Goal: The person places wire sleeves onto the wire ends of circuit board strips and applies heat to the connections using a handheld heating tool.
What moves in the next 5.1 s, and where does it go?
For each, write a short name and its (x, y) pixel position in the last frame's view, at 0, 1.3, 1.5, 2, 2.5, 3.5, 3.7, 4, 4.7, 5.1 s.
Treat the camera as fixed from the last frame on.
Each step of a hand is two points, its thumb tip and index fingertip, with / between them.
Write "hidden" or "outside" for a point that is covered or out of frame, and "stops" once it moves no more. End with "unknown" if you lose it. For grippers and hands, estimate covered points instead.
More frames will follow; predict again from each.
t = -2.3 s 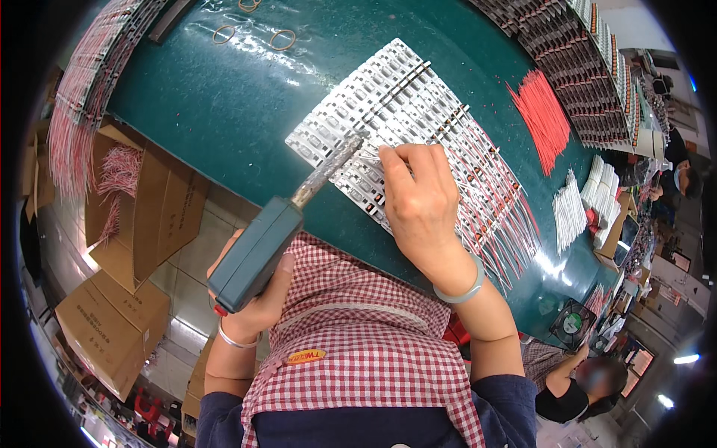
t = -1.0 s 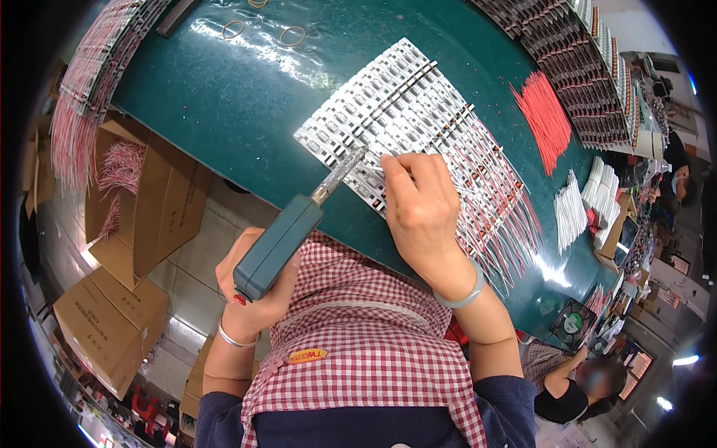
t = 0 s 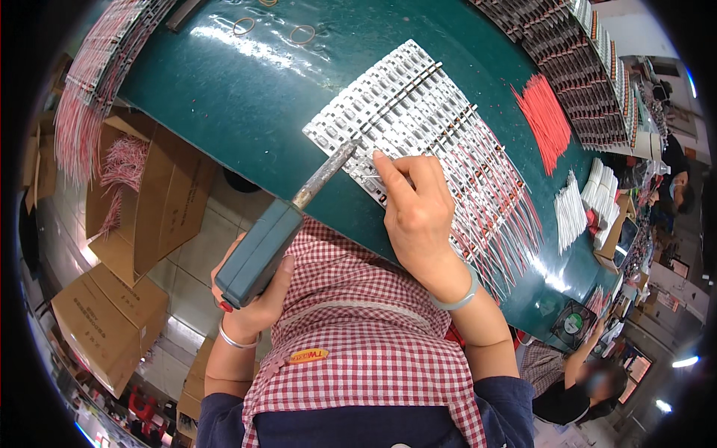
dark green soldering gun: (273, 234) (274, 239) (275, 242) (283, 239) (261, 246) (279, 249) (278, 247) (245, 248) (287, 222) (267, 214)
small bunch of white wires: (373, 167) (372, 171) (367, 177) (365, 177) (366, 179) (358, 175) (358, 175) hidden hidden hidden
left hand: (287, 260)/(275, 243) (287, 266)/(276, 248) (286, 268)/(275, 251) (288, 266)/(279, 254) (279, 273)/(268, 253) (283, 275)/(275, 264) (283, 275)/(276, 263) (273, 276)/(258, 252) (308, 257)/(295, 240) (288, 244)/(273, 220)
right hand: (393, 181)/(381, 154) (387, 176)/(382, 161) (383, 181)/(378, 166) (378, 181)/(376, 168) (382, 181)/(375, 164) (370, 187)/(365, 177) (371, 187)/(365, 176) (366, 184)/(365, 174) (525, 117)/(533, 106) (524, 110)/(528, 110)

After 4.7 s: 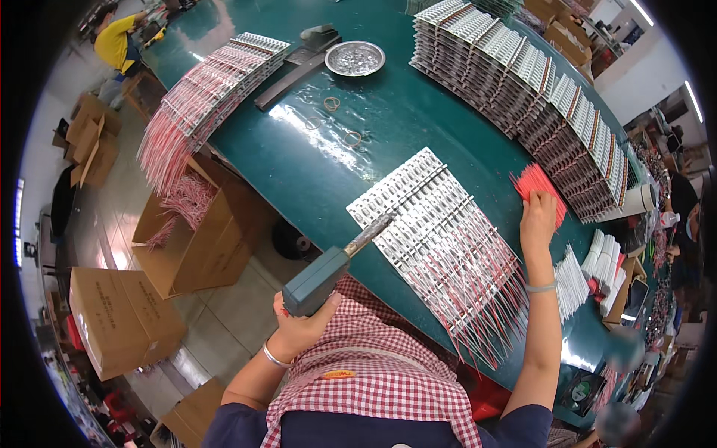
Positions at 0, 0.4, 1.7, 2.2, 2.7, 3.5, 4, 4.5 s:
dark green soldering gun: (327, 269) (311, 264) (318, 229) (374, 201) (398, 200) (391, 203) (389, 208) (391, 210)
small bunch of red wires: hidden (533, 197) (525, 179) (456, 191) (453, 193) (452, 192) (448, 195) (447, 196)
left hand: (337, 298)/(330, 284) (322, 291)/(315, 270) (332, 265)/(319, 232) (376, 236)/(370, 214) (396, 228)/(392, 215) (389, 231)/(387, 216) (385, 235)/(384, 221) (385, 236)/(384, 223)
right hand: (525, 203)/(532, 191) (524, 196)/(527, 195) (501, 202)/(497, 197) (464, 203)/(460, 185) (460, 207)/(458, 186) (458, 206)/(458, 186) stops

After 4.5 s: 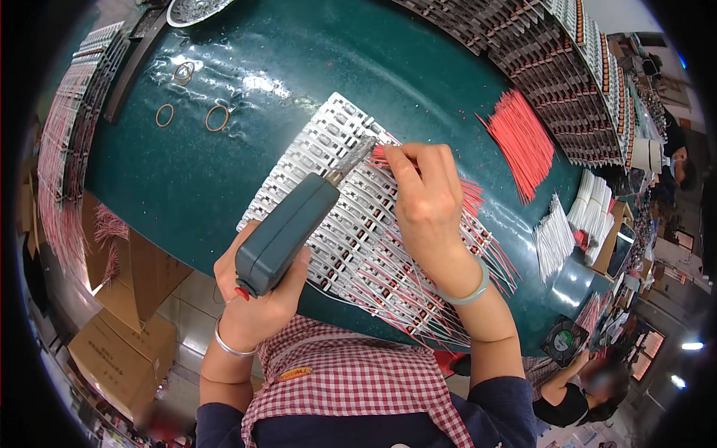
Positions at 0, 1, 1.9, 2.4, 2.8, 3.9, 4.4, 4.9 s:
dark green soldering gun: (301, 211) (290, 224) (275, 225) (276, 230) (287, 231) (289, 225) (275, 235) (287, 236)
small bunch of red wires: (385, 158) (379, 165) (503, 150) (381, 171) (374, 171) (375, 165) (377, 168) (369, 174)
left hand: (302, 253)/(295, 237) (294, 264)/(286, 248) (287, 268)/(273, 248) (290, 269)/(277, 250) (291, 270)/(281, 252) (294, 265)/(286, 247) (286, 273)/(276, 256) (290, 273)/(284, 259)
right hand: (398, 173)/(395, 146) (392, 183)/(388, 155) (506, 154)/(504, 141) (399, 181)/(388, 162) (391, 184)/(382, 162) (390, 180)/(383, 156) (390, 185)/(385, 162) (387, 189)/(378, 165)

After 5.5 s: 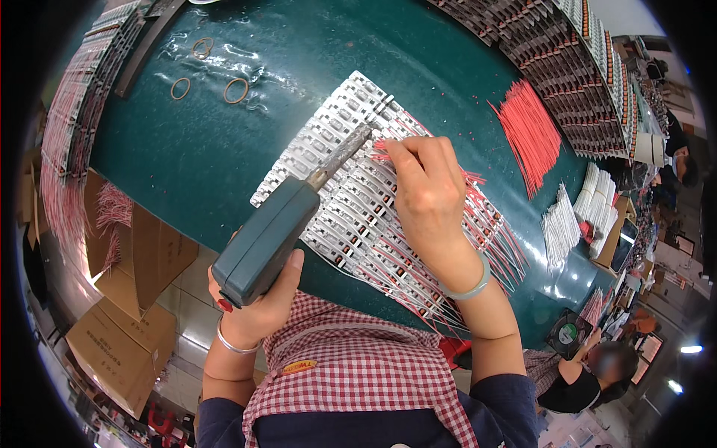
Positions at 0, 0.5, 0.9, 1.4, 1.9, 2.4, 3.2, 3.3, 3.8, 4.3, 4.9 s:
dark green soldering gun: (283, 217) (289, 220) (296, 219) (286, 220) (291, 220) (270, 225) (286, 229) (274, 232) (289, 226) (268, 228) (277, 236)
small bunch of red wires: (384, 151) (380, 163) (378, 162) (378, 161) (377, 160) (375, 169) (371, 170) (371, 169) (372, 169) (372, 169) (366, 177)
left hand: (295, 255)/(286, 236) (294, 258)/(287, 242) (296, 258)/(290, 243) (292, 258)/(285, 244) (293, 256)/(287, 243) (286, 264)/(271, 241) (289, 265)/(282, 254) (285, 265)/(277, 254) (291, 264)/(284, 252) (285, 268)/(274, 251) (286, 271)/(275, 258)
right hand: (400, 166)/(396, 142) (397, 176)/(388, 154) (395, 178)/(387, 152) (396, 174)/(389, 152) (393, 174)/(388, 151) (391, 181)/(384, 160) (388, 184)/(381, 161) (388, 182)/(381, 161) (388, 181)/(381, 162) (386, 180)/(381, 162) (383, 191)/(374, 168)

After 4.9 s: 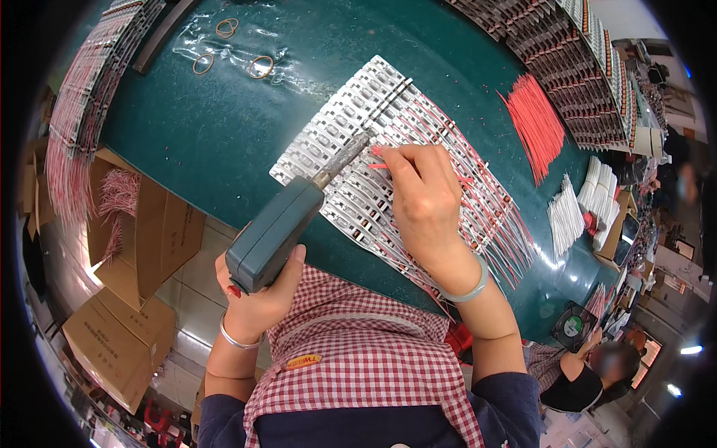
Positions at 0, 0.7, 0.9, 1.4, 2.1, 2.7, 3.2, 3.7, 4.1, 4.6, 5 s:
dark green soldering gun: (290, 213) (281, 219) (280, 220) (288, 224) (280, 228) (284, 232) (282, 236) (272, 239) (281, 240) (284, 239) (269, 246)
small bunch of red wires: (381, 158) (380, 157) (379, 157) (375, 166) (376, 164) (371, 173) (370, 173) (369, 178) stops
left hand: (298, 250)/(288, 235) (295, 251)/(286, 240) (293, 254)/(284, 242) (294, 258)/(286, 244) (290, 261)/(281, 243) (291, 265)/(283, 249) (290, 268)/(282, 253) (287, 269)/(275, 252) (289, 273)/(281, 258) (288, 271)/(281, 258) (284, 275)/(270, 258)
right hand: (396, 173)/(390, 149) (395, 169)/(390, 150) (396, 172)/(391, 148) (390, 181)/(384, 156) (391, 179)/(384, 155) (385, 187)/(379, 162) (385, 186)/(379, 163) (384, 190)/(377, 167) (381, 192)/(374, 169) stops

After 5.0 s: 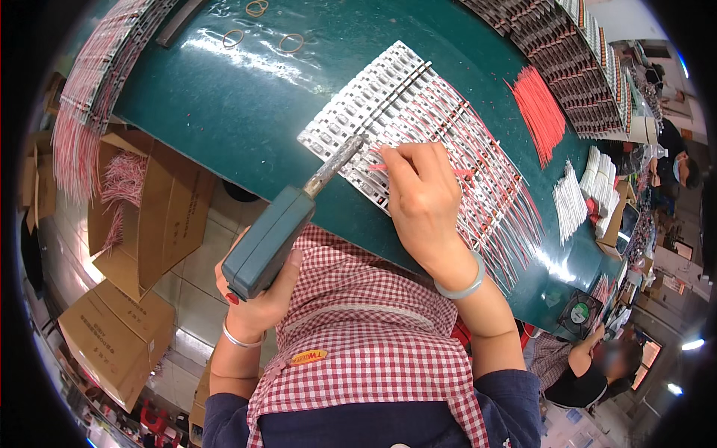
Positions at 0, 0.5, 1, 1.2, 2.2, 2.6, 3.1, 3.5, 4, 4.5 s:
dark green soldering gun: (282, 222) (293, 220) (286, 226) (282, 227) (289, 221) (293, 217) (201, 153) outside (227, 166) (275, 236)
small bunch of red wires: (381, 160) (377, 164) (377, 164) (377, 164) (375, 162) (376, 162) (374, 162) (379, 162) (366, 165) (364, 170)
left hand: (296, 253)/(284, 234) (298, 254)/(291, 240) (296, 258)/(287, 243) (294, 257)/(283, 241) (298, 254)/(290, 240) (299, 251)/(291, 237) (229, 192)/(188, 157) outside (259, 202)/(241, 175) (289, 268)/(276, 250)
right hand: (394, 170)/(389, 150) (390, 172)/(385, 155) (391, 177)/(386, 159) (391, 176)/(387, 160) (389, 169)/(383, 155) (390, 172)/(386, 156) (391, 174)/(381, 155) (390, 180)/(382, 151) (383, 182)/(374, 155) (380, 181)/(374, 169)

